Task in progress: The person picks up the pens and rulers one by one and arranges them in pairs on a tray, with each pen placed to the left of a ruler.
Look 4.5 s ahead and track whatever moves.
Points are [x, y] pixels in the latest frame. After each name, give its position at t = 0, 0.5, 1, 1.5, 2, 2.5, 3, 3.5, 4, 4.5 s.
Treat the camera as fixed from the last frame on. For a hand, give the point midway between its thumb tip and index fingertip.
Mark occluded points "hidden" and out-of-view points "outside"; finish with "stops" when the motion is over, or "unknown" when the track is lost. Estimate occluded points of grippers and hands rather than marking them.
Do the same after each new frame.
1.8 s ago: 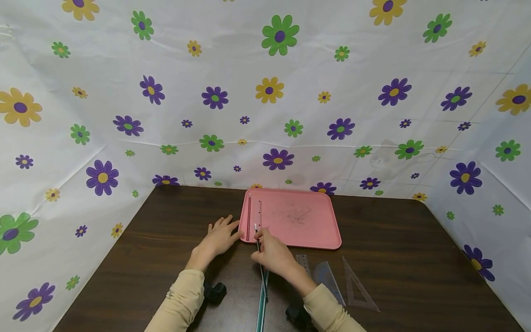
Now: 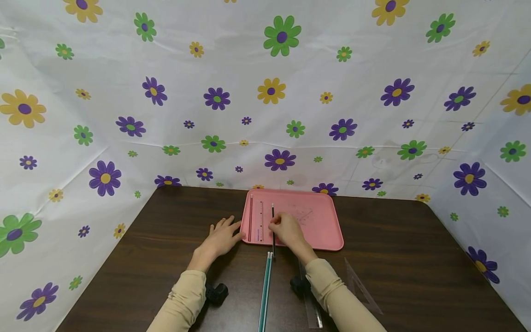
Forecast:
dark pencil with white eraser: [274, 231] [271, 223] [269, 220] stops
right hand: [275, 226] [272, 220] [270, 220] [270, 221] [268, 223] [269, 228] [274, 234] [282, 243] [298, 258] [302, 269]

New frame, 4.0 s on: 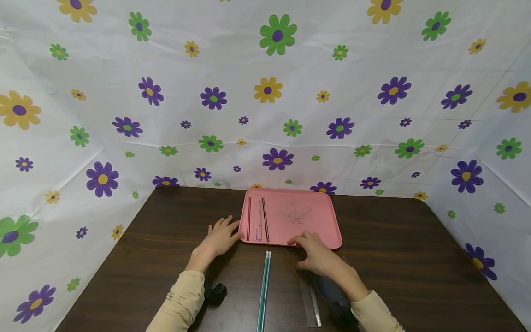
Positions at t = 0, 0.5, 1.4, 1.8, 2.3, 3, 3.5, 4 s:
clear straight ruler: [308, 290] [308, 290] [306, 292] [303, 290] [301, 282] [300, 274] [297, 266] [294, 256]
right hand: [296, 257] [300, 268] [300, 276] [298, 269] [297, 256] [297, 247] [296, 238] [294, 231]

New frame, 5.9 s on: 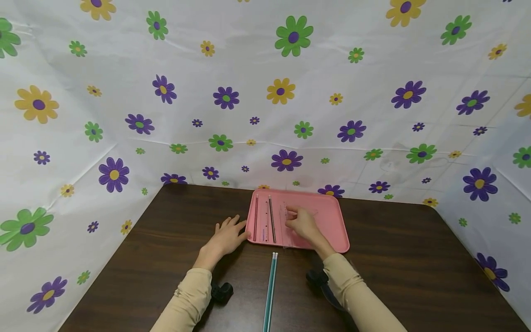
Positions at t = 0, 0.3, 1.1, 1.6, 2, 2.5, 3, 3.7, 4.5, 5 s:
right hand: [290, 215] [289, 215] [283, 218] [278, 224] [274, 234] [271, 249] [269, 263] [267, 279] [260, 288] [261, 285]

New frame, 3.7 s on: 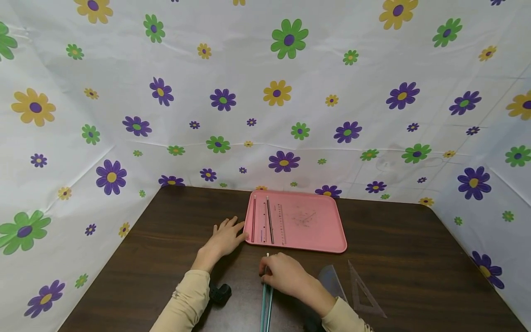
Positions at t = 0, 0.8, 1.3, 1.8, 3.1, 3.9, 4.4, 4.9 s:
teal pencil with white eraser: [264, 294] [258, 297] [260, 297] [263, 294] [278, 267] [287, 248] [294, 238] [295, 232]
right hand: [265, 280] [258, 288] [259, 286] [261, 281] [276, 251] [286, 237] [292, 228] [294, 222]

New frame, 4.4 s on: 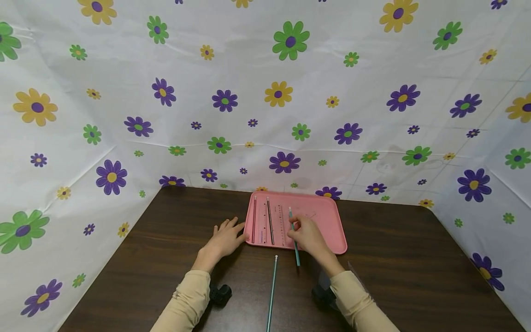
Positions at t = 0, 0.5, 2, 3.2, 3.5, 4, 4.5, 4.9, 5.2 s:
teal pencil with white eraser: [295, 238] [295, 233] [291, 224] stops
clear bluish protractor: [326, 285] [326, 285] [326, 285] [326, 285] [326, 285] [326, 285] [326, 285] [326, 285] [338, 283]
right hand: [293, 228] [295, 223] [296, 221] [303, 245] [305, 252] [315, 264] [319, 278] [322, 285] [323, 289]

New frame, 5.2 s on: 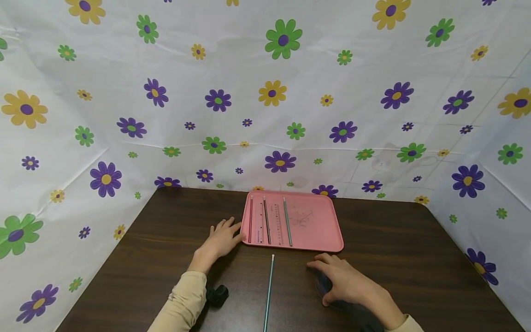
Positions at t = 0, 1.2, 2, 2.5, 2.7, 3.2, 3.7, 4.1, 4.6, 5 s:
clear bluish protractor: [327, 286] [325, 285] [326, 288] [322, 281] [321, 275] [319, 261] [319, 249] [316, 239] [310, 231] [307, 229]
right hand: [319, 287] [320, 292] [319, 282] [316, 273] [314, 264] [317, 247] [317, 233] [314, 226] [310, 216] [309, 215]

